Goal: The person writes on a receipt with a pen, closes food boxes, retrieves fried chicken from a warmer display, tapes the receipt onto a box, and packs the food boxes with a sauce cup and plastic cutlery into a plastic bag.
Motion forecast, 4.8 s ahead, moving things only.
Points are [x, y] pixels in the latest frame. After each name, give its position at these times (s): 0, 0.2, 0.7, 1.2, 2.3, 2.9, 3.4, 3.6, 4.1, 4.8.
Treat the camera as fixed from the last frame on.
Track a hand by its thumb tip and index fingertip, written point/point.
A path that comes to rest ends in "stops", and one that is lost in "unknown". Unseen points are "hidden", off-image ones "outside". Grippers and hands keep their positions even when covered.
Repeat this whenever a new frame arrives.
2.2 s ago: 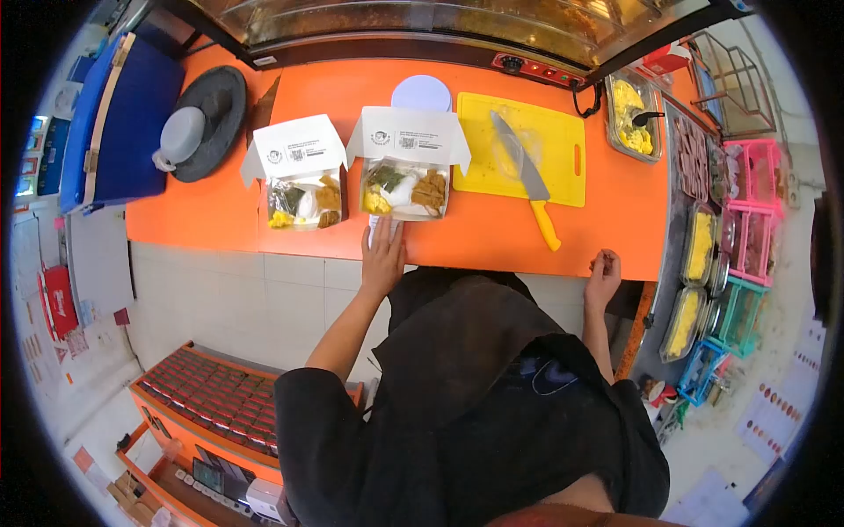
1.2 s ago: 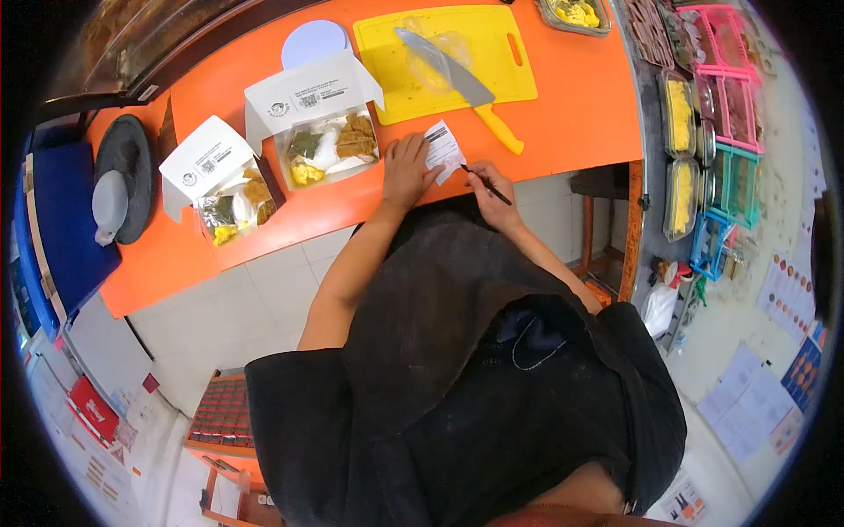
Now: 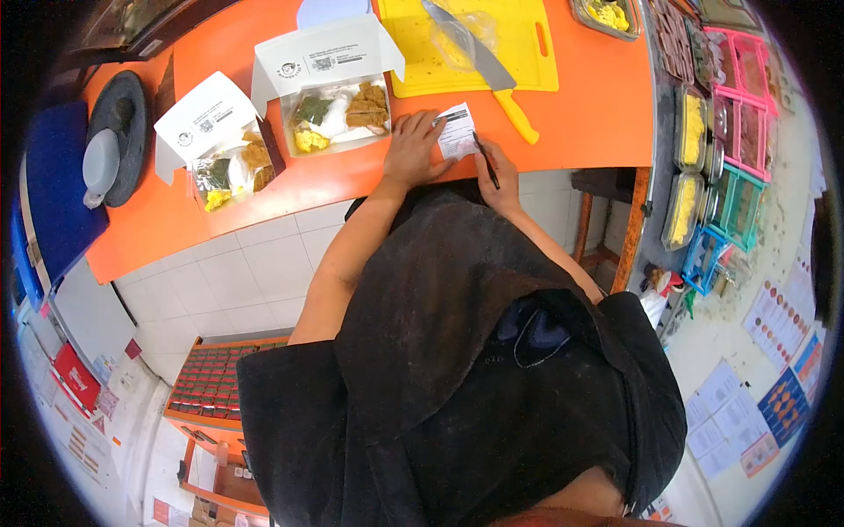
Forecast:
white paper receipt: [456, 130] [457, 130] [457, 130] [457, 131] [456, 131] [456, 132] [461, 119] stops
black pen: [487, 161] [474, 169] [468, 173] [469, 173] [482, 168] [480, 163] [457, 139] [448, 132] [467, 115] [467, 115]
orange Mang Katsu food box: [336, 112] [336, 112] [336, 112] [336, 112] [336, 112] [336, 112] [336, 112] [335, 110] [370, 151] [374, 154]
left hand: [453, 159]/[444, 121] [453, 159]/[444, 121] [449, 161]/[445, 122] [452, 161]/[444, 123] [454, 160]/[443, 122] [451, 161]/[443, 121] [409, 168]/[395, 151] [352, 141]/[370, 154] [396, 185]/[397, 197] [311, 163]/[322, 159]
right hand: [477, 156]/[481, 142] [466, 166]/[466, 150] [459, 172]/[460, 154] [462, 171]/[461, 155] [472, 165]/[475, 151] [465, 163]/[465, 154] [471, 139]/[476, 123] [463, 130]/[475, 104] [410, 121]/[395, 99] [417, 126]/[404, 125]

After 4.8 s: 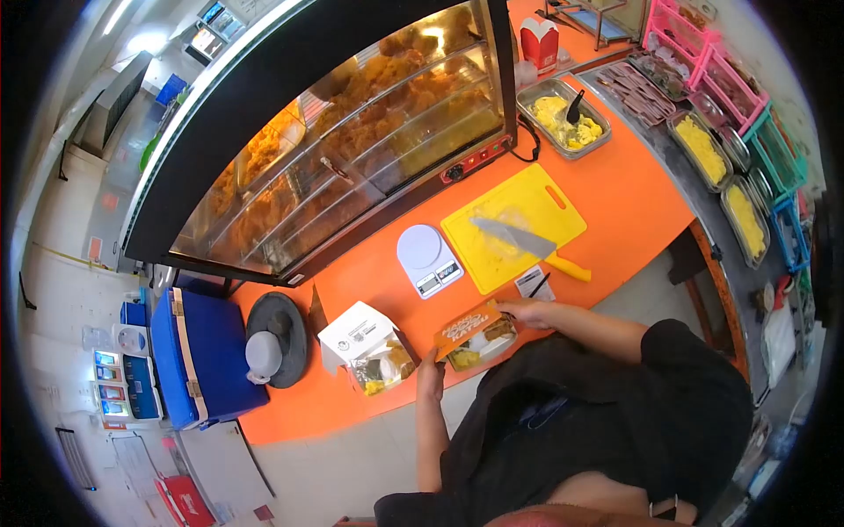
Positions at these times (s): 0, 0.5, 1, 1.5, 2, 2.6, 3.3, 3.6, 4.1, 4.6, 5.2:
left hand: [436, 352]/[444, 349] [457, 351]/[437, 341] [476, 356]/[458, 327] [474, 357]/[460, 328] [471, 356]/[453, 331] [319, 375]/[333, 371] [360, 377]/[367, 372] [368, 378]/[356, 367] [383, 385]/[366, 357] [372, 376]/[363, 354] [375, 376]/[365, 352]
right hand: [493, 309]/[489, 311] [503, 323]/[501, 296] [499, 340]/[477, 312] [495, 342]/[476, 313] [484, 342]/[472, 310] [384, 348]/[387, 346] [389, 357]/[405, 341] [403, 365]/[406, 342] [400, 380]/[387, 346] [391, 372]/[385, 340] [485, 248]/[489, 234]

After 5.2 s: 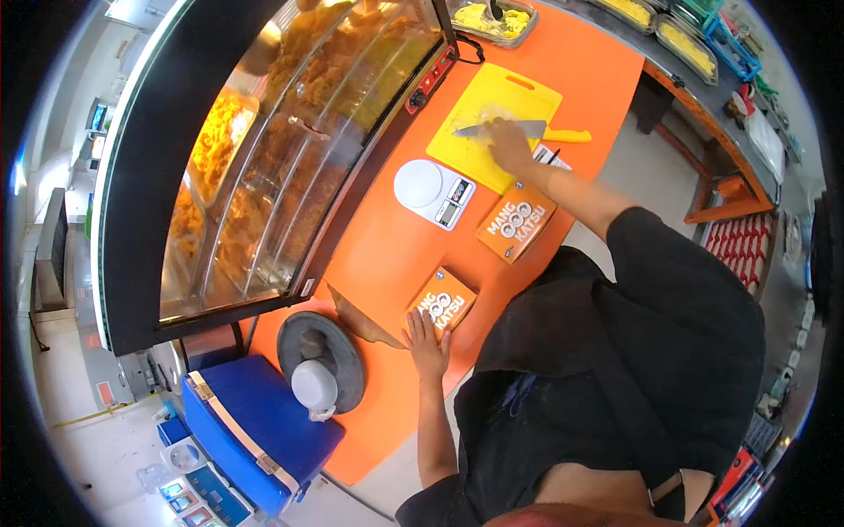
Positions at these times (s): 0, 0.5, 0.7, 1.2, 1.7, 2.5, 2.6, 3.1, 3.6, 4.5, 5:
clear plastic glove: [492, 126] [487, 142] [492, 141] [491, 136] [501, 121] [524, 52] [520, 51] [525, 90] [353, 2] [306, 35] [325, 19]
sliding glass warmer door: [359, 76] [359, 76] [359, 76] [359, 76] [359, 76] [359, 76] [351, 40] [311, 124] [275, 145] stops
left hand: [447, 331]/[424, 313] [501, 161]/[492, 169] [490, 142]/[494, 157] [518, 123]/[516, 132] [517, 121]/[514, 124] [485, 69]/[468, 50] [431, 26]/[423, 1] [384, 80]/[340, 67] [467, 296]/[451, 324] [465, 310]/[450, 322] [463, 309]/[448, 321]
right hand: [490, 143]/[487, 128] [496, 114]/[496, 114] [509, 111]/[507, 111] [500, 105]/[486, 113] [481, 113]/[480, 101] [489, 20]/outside [484, 26]/outside [491, 78]/[483, 47] [318, 21]/[321, 5] [269, 43]/[263, 21] [279, 33]/[275, 11]

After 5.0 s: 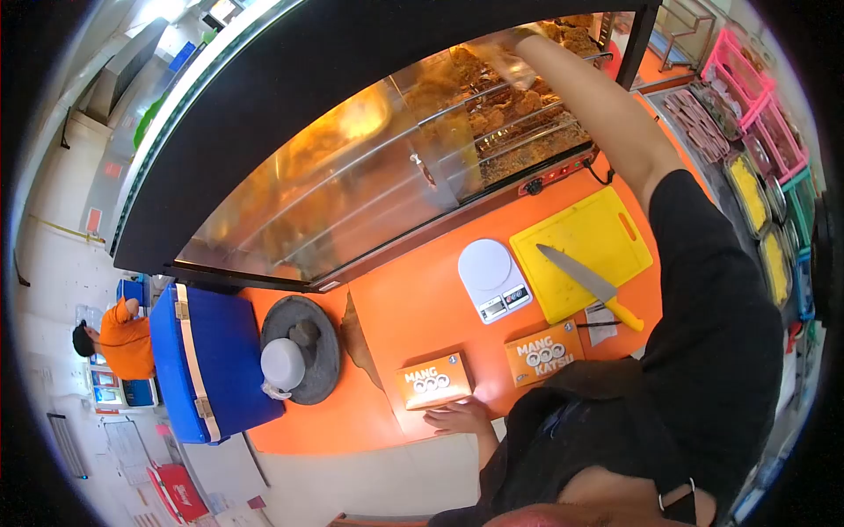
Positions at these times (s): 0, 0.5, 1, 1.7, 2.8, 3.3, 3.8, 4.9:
clear plastic glove: [501, 54] [497, 52] [521, 52] [494, 75] hidden hidden [583, 247] [644, 279]
sliding glass warmer door: [380, 165] [380, 165] [380, 165] [380, 165] [380, 165] [380, 165] [380, 165] [478, 121]
right hand: [452, 43]/[461, 14] [463, 62]/[470, 33] [478, 60]/[485, 49] [430, 109]/[417, 96] unknown

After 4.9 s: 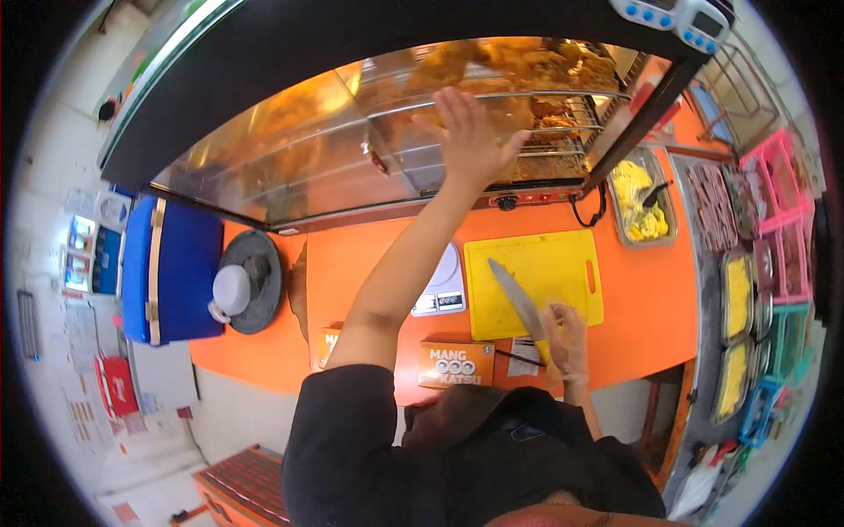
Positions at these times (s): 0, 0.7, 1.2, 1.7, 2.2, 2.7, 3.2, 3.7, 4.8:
orange Mang Katsu food box: [456, 365] [456, 365] [456, 365] [456, 365] [456, 365] [456, 365] [456, 365] [456, 365] [378, 373]
yellow-handled knife: [526, 314] [526, 314] [526, 314] [526, 314] [526, 314] [529, 315] [558, 315] [538, 309] [540, 312]
clear plastic glove: [567, 343] [627, 299] [575, 299] [540, 301] [497, 275] [488, 301] [503, 304] [521, 293] [521, 293]
sliding glass warmer door: [448, 125] [496, 124] stops
left hand: [525, 135]/[467, 91] [585, 418]/[584, 395] [550, 329]/[550, 305] [532, 366]/[513, 314] [515, 288]/[500, 264] [474, 296]/[483, 300] [495, 289]/[507, 294] [470, 340]/[465, 331] [381, 397]/[378, 373]
right hand: [546, 316]/[550, 309] [634, 271]/[631, 272] [563, 279]/[564, 268] [530, 283]/[525, 268] [512, 342]/[510, 325] [544, 361]/[549, 348] [571, 366]/[578, 352] [542, 359]/[550, 345] [503, 375]/[519, 363]

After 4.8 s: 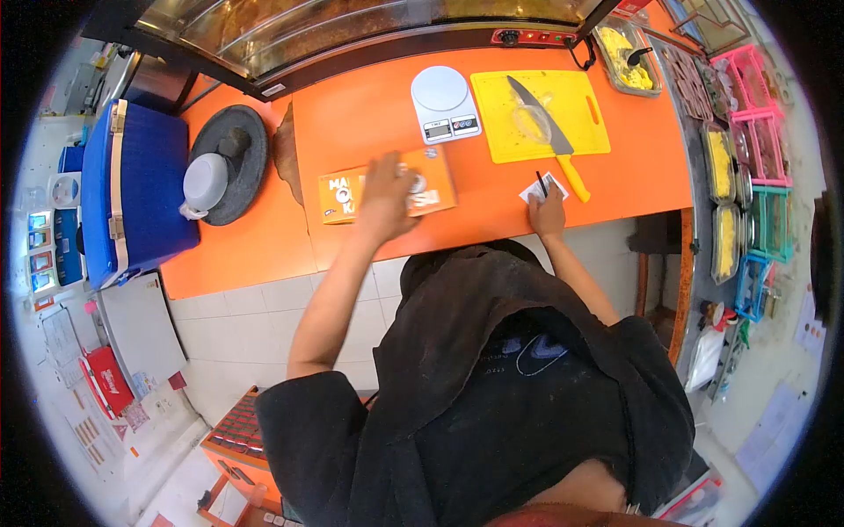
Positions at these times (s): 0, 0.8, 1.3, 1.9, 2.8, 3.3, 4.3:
white paper receipt: [543, 191] [446, 165] [450, 180] [633, 282] [708, 285] [737, 290] [726, 313]
black pen: [542, 186] [455, 171] [449, 183] [631, 291] [704, 286] [729, 302] [737, 305]
orange Mang Katsu food box: [413, 184] [353, 200] [401, 207] [622, 281] [713, 264] [724, 265] [724, 265]
orange Mang Katsu food box: [343, 196] [354, 209] hidden hidden hidden hidden hidden
left hand: [420, 213]/[418, 176] [316, 192]/[331, 188] [375, 196]/[387, 196] [646, 272]/[637, 276] [724, 248]/[717, 252] [746, 288]/[748, 282] [725, 322]/[729, 316]
right hand: [532, 195]/[546, 181] [440, 178]/[434, 178] [443, 194]/[445, 197] [635, 296]/[625, 293] [711, 289]/[705, 288] [740, 298]/[734, 296] [730, 326]/[726, 323]

